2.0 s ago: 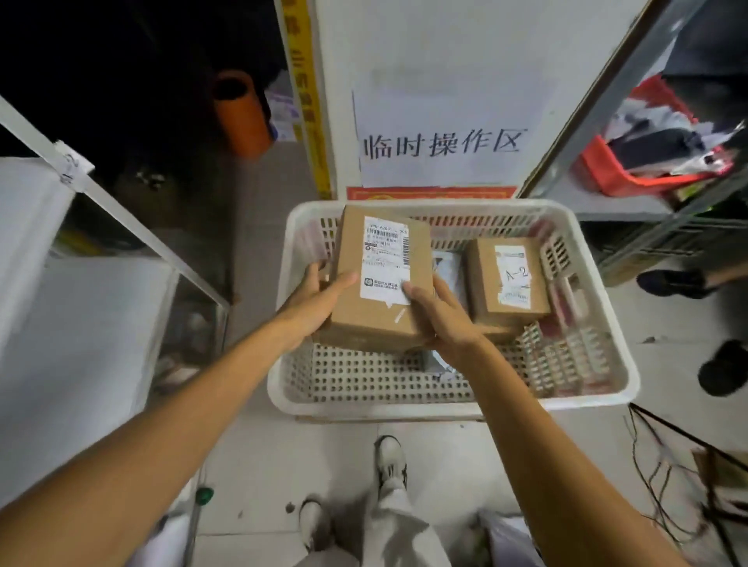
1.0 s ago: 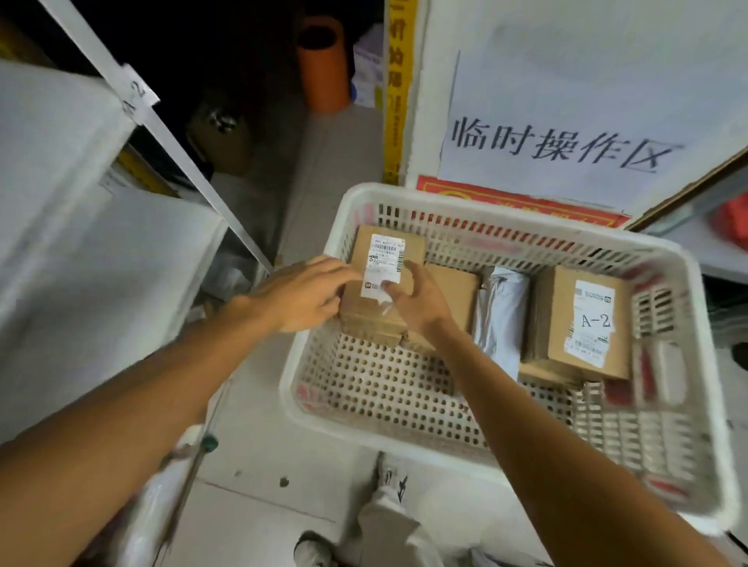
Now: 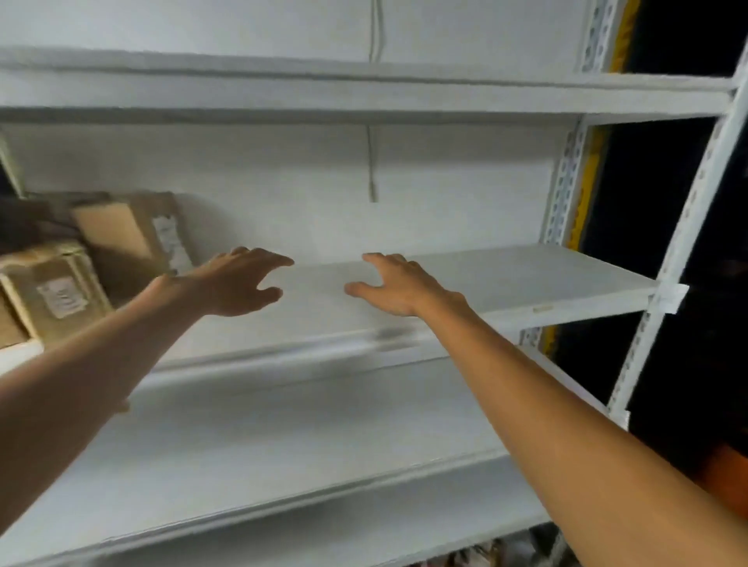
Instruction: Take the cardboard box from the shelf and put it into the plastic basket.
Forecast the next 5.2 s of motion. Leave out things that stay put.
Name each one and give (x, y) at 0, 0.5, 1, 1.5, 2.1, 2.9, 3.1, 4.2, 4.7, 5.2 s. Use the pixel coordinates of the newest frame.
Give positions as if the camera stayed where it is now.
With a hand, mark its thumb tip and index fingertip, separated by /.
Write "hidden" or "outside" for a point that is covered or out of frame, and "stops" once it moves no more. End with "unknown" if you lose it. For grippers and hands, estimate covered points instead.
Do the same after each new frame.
cardboard box with two white labels: (134, 246) (134, 246) (134, 246) (136, 246) (166, 234) (419, 281) (546, 326) outside outside outside
left hand: (283, 287)/(293, 254) (31, 298)/(47, 253) (118, 234)/(108, 195) (140, 220)/(109, 198) (143, 184)/(133, 192) (387, 220)/(383, 242) (522, 277)/(491, 258) outside outside outside
right hand: (346, 285)/(365, 253) (146, 281)/(166, 244) (138, 245)/(162, 213) (127, 249)/(150, 224) (162, 236)/(194, 211) (407, 306)/(448, 247) (549, 355)/(597, 300) outside outside outside

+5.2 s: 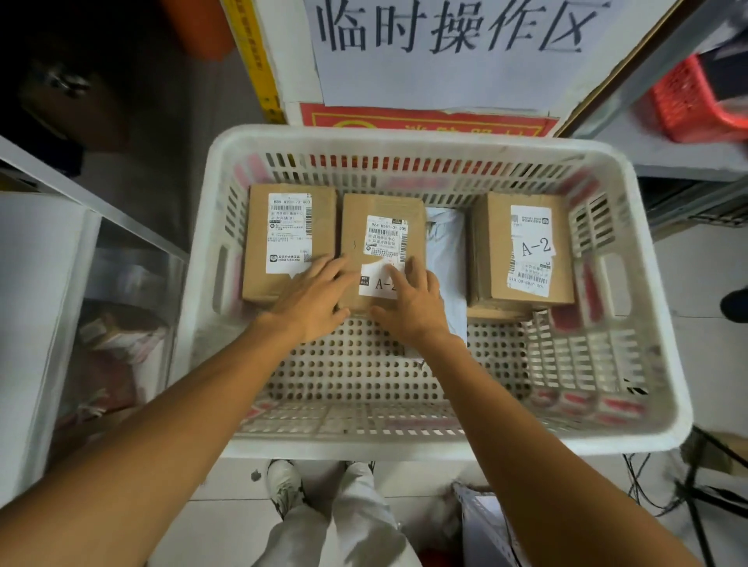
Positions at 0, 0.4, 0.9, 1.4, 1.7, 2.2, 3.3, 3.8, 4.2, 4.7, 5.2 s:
left hand: (349, 309)/(358, 267) (225, 246)/(235, 174) unknown
right hand: (371, 304)/(389, 261) (288, 252)/(325, 180) unknown

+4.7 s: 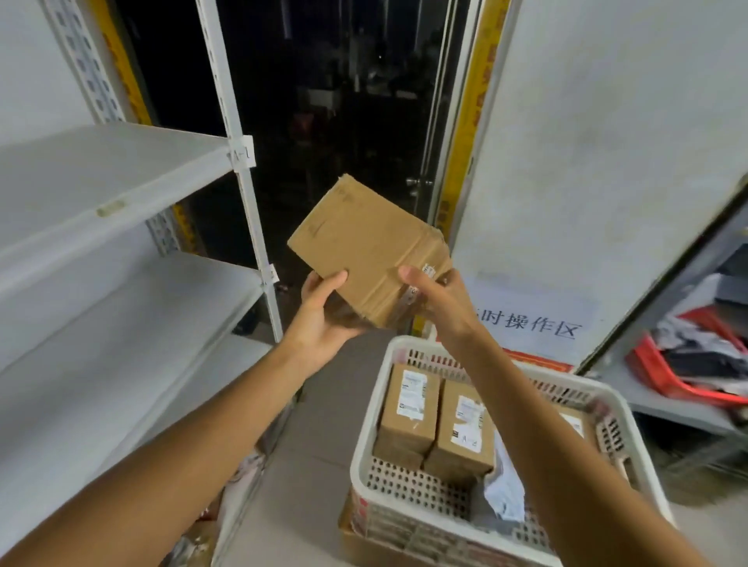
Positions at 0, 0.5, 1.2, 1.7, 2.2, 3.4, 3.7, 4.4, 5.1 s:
worn cardboard box with 0233 sticker: (369, 250) (465, 331) (466, 403) (414, 385) (408, 395) stops
left hand: (351, 277)/(346, 265) (439, 339)/(425, 305) (466, 401)/(455, 376) (422, 418)/(417, 370) (414, 393)/(413, 371) unknown
right hand: (394, 274)/(406, 256) (496, 336)/(496, 336) (500, 404)/(497, 408) (439, 380)/(440, 385) (429, 383)/(438, 377) outside unknown

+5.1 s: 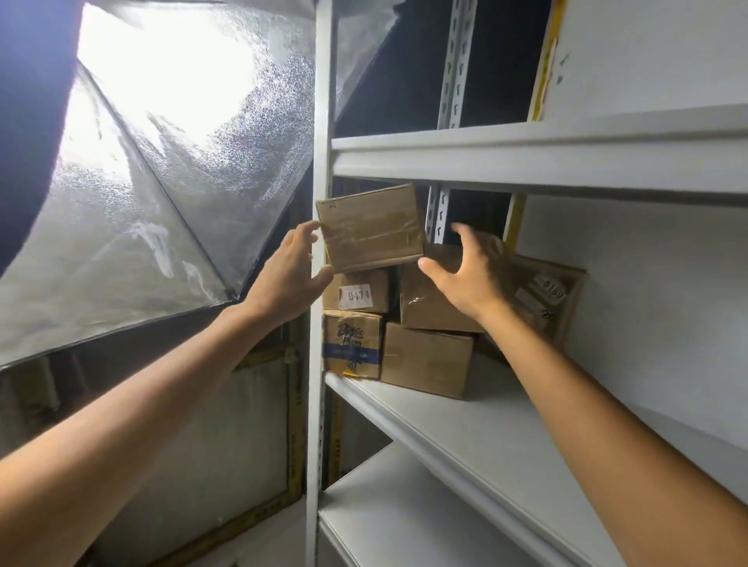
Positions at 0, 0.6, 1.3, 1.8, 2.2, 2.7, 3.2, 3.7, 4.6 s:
cardboard box with slanted red-marked label: (370, 227) (375, 224) (424, 259) outside hidden hidden hidden hidden hidden
left hand: (335, 267)/(322, 224) (356, 258)/(329, 211) (342, 241)/(352, 258) (718, 534)/(655, 401) unknown
right hand: (415, 256)/(449, 225) (389, 235)/(414, 215) (486, 224)/(485, 252) outside unknown

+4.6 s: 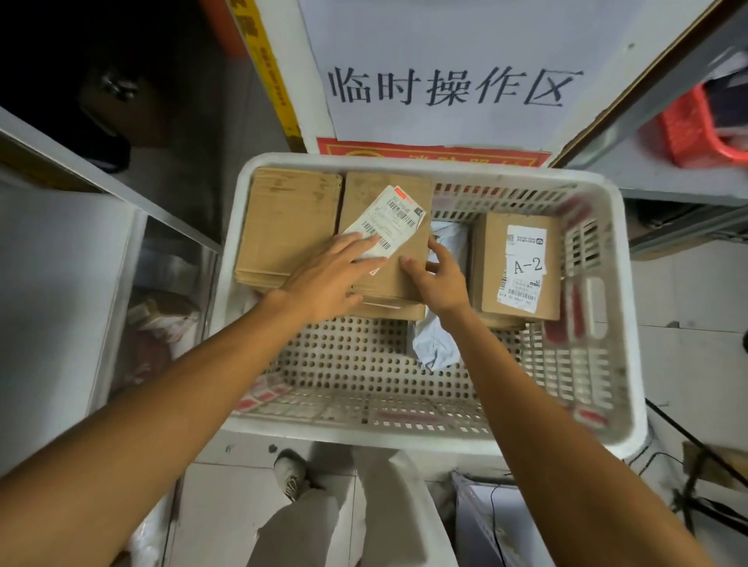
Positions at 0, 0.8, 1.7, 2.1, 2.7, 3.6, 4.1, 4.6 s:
cardboard box with slanted red-marked label: (383, 237) (368, 295) stops

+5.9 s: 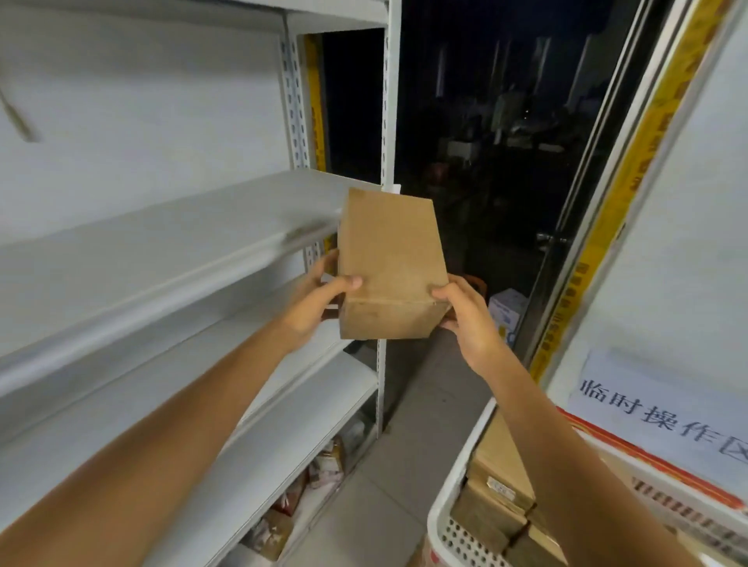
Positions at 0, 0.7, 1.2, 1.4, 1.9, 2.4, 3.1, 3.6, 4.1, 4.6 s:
taped cardboard box with A-1 shipping label: (393, 264) (509, 353) (611, 422) (644, 437) (721, 478) outside outside outside hidden hidden
left hand: (364, 282)/(348, 251) (490, 364)/(476, 314) (541, 407)/(538, 417) (577, 422)/(583, 443) (681, 482)/(632, 452) outside/(708, 540) outside/(735, 562) (535, 353)/(543, 319) (276, 232)/(281, 197) outside
right hand: (431, 292)/(426, 279) (506, 361)/(561, 359) (648, 447)/(608, 437) (692, 473)/(637, 461) outside outside outside (581, 379)/(607, 352) (345, 238)/(368, 206) (2, 255)/(44, 229)

